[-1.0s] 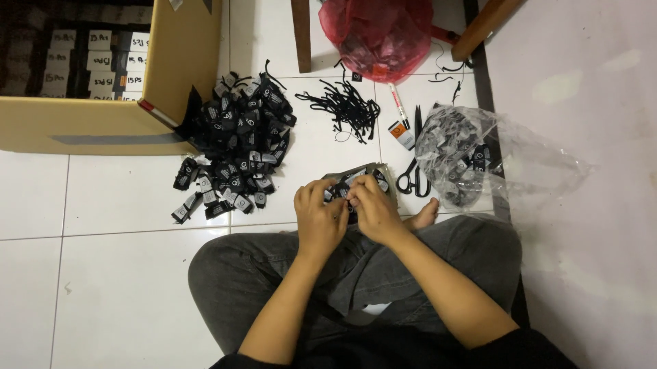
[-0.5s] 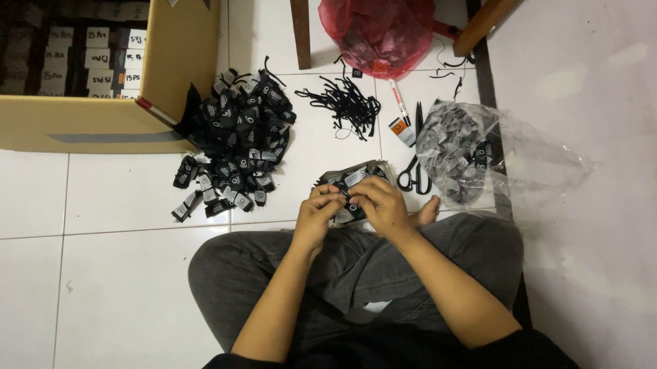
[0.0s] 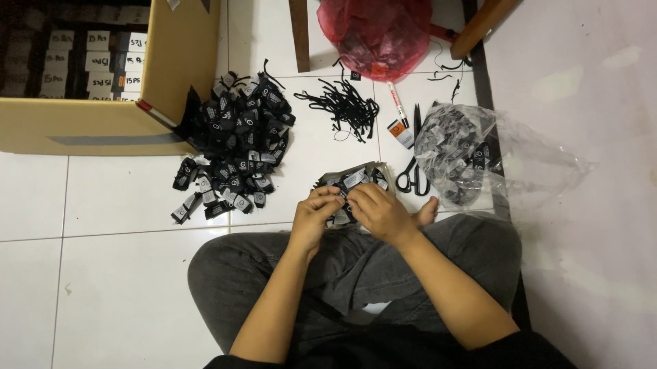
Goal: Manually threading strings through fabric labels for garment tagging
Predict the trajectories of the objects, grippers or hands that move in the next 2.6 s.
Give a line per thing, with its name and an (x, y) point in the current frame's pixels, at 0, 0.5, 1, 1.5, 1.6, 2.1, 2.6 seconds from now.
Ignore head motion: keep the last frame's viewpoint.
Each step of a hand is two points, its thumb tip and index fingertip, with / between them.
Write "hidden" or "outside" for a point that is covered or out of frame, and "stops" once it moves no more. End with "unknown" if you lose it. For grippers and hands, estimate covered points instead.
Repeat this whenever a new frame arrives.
black fabric label with string: (344, 194) (343, 191) (341, 185) (350, 188) (350, 190) (359, 200) (316, 181)
left hand: (344, 202)/(346, 199) (338, 196)/(336, 192) (343, 197)/(328, 179) (345, 192)/(337, 184) (352, 201)/(344, 192) (359, 207)/(355, 199) (315, 186)/(316, 182)
right hand: (348, 200)/(346, 197) (354, 192)/(352, 196) (360, 188)/(357, 193) (353, 189)/(354, 190) (353, 189)/(353, 191) (357, 185)/(359, 187) (352, 196)/(353, 175)

